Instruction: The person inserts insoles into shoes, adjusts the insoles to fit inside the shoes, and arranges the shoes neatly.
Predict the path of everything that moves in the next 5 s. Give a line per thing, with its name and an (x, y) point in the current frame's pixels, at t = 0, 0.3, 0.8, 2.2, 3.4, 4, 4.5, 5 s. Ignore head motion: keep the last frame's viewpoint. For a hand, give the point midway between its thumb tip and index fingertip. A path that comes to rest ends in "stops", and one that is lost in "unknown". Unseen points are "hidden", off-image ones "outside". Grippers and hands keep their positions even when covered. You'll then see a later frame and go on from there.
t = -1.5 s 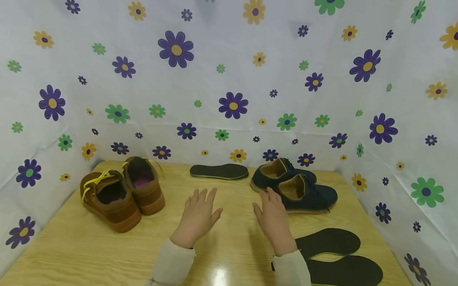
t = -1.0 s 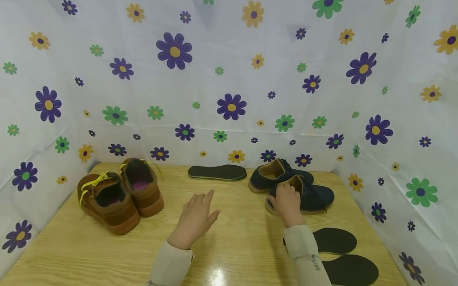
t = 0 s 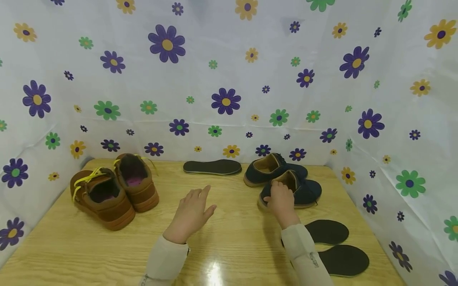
navy blue shoe: (295, 191) (285, 195) (269, 207) (271, 235) (276, 236) stops
black insole: (338, 260) (338, 260) (338, 260) (338, 260) (329, 261) (329, 260) (330, 251) (332, 239)
left hand: (207, 194) (207, 194) (216, 202) (248, 221) (247, 226) stops
right hand: (259, 188) (254, 198) (244, 220) (263, 267) (344, 256) (344, 251) unknown

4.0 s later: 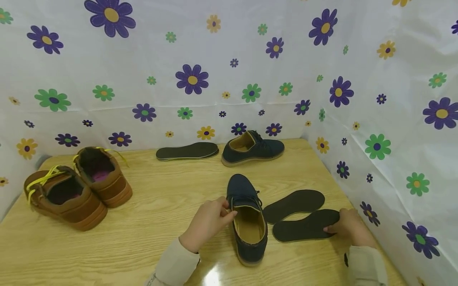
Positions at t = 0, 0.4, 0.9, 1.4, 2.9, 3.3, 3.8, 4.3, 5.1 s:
navy blue shoe: (247, 217) (242, 217) (243, 216) (233, 224) stops
black insole: (306, 226) (307, 219) (307, 208) (302, 182) (216, 189) (208, 187) (198, 171) (191, 164) (199, 163)
left hand: (225, 208) (225, 208) (225, 208) (220, 198) (206, 185) (200, 182) (183, 173) (171, 166) (172, 164)

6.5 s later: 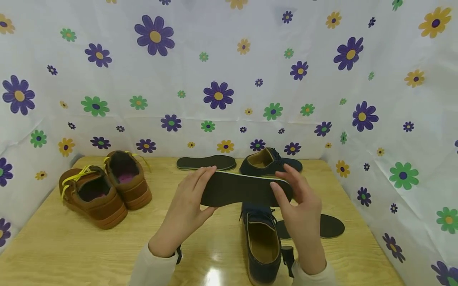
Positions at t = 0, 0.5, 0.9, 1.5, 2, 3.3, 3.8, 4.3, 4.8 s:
navy blue shoe: (261, 235) (261, 235) (261, 235) (269, 235) (267, 233) (263, 226) stops
black insole: (243, 189) (251, 195) (257, 188) (304, 244) (298, 274) (269, 266) (263, 253) stops
left hand: (210, 186) (225, 188) (234, 183) (254, 214) stops
right hand: (263, 175) (236, 189) (257, 191) (288, 221) (283, 254) (253, 236) (253, 246) (254, 246) (254, 236)

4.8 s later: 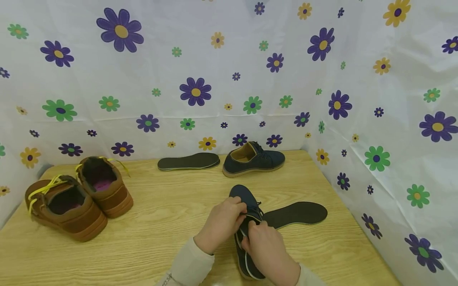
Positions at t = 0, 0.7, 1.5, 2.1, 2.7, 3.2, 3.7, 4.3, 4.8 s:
black insole: (250, 246) (252, 241) (250, 227) (247, 227) (248, 232) (246, 231) (246, 231) (251, 237) (253, 229)
right hand: (241, 231) (240, 246) (242, 236) (238, 226) (246, 233) (242, 230) (240, 237) (238, 225) (254, 199)

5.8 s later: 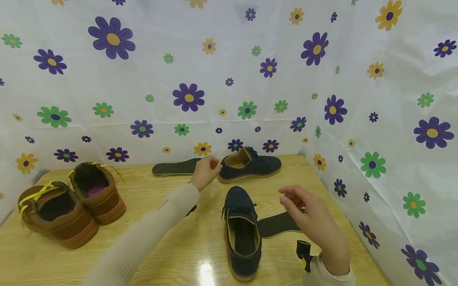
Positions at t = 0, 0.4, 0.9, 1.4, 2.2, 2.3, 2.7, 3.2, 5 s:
navy blue shoe: (248, 167) (249, 166) (249, 165) (244, 168) (228, 175) (226, 176) (217, 184) (207, 193) (202, 221)
left hand: (214, 163) (218, 158) (222, 155) (218, 160) (203, 173) (201, 175) (193, 185) (193, 202) (199, 245)
right hand: (269, 192) (271, 192) (272, 192) (267, 192) (260, 197) (259, 196) (257, 198) (257, 199) (296, 209)

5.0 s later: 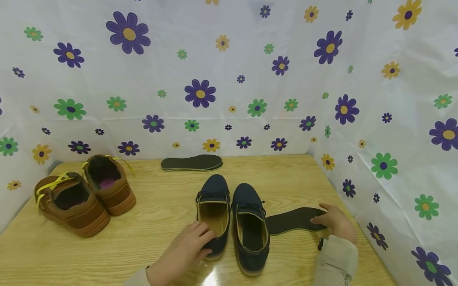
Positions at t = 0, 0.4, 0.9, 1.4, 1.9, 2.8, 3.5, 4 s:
navy blue shoe: (213, 214) (212, 218) (213, 222) (212, 223) (204, 231) stops
black insole: (296, 219) (296, 219) (297, 219) (300, 217) (299, 201) (260, 173) (207, 198) (185, 181)
left hand: (208, 238) (208, 244) (209, 248) (208, 248) (203, 203) (206, 188) (191, 187) (176, 181)
right hand: (303, 208) (306, 210) (310, 213) (315, 206) (313, 185) (276, 182) (211, 219) (222, 196)

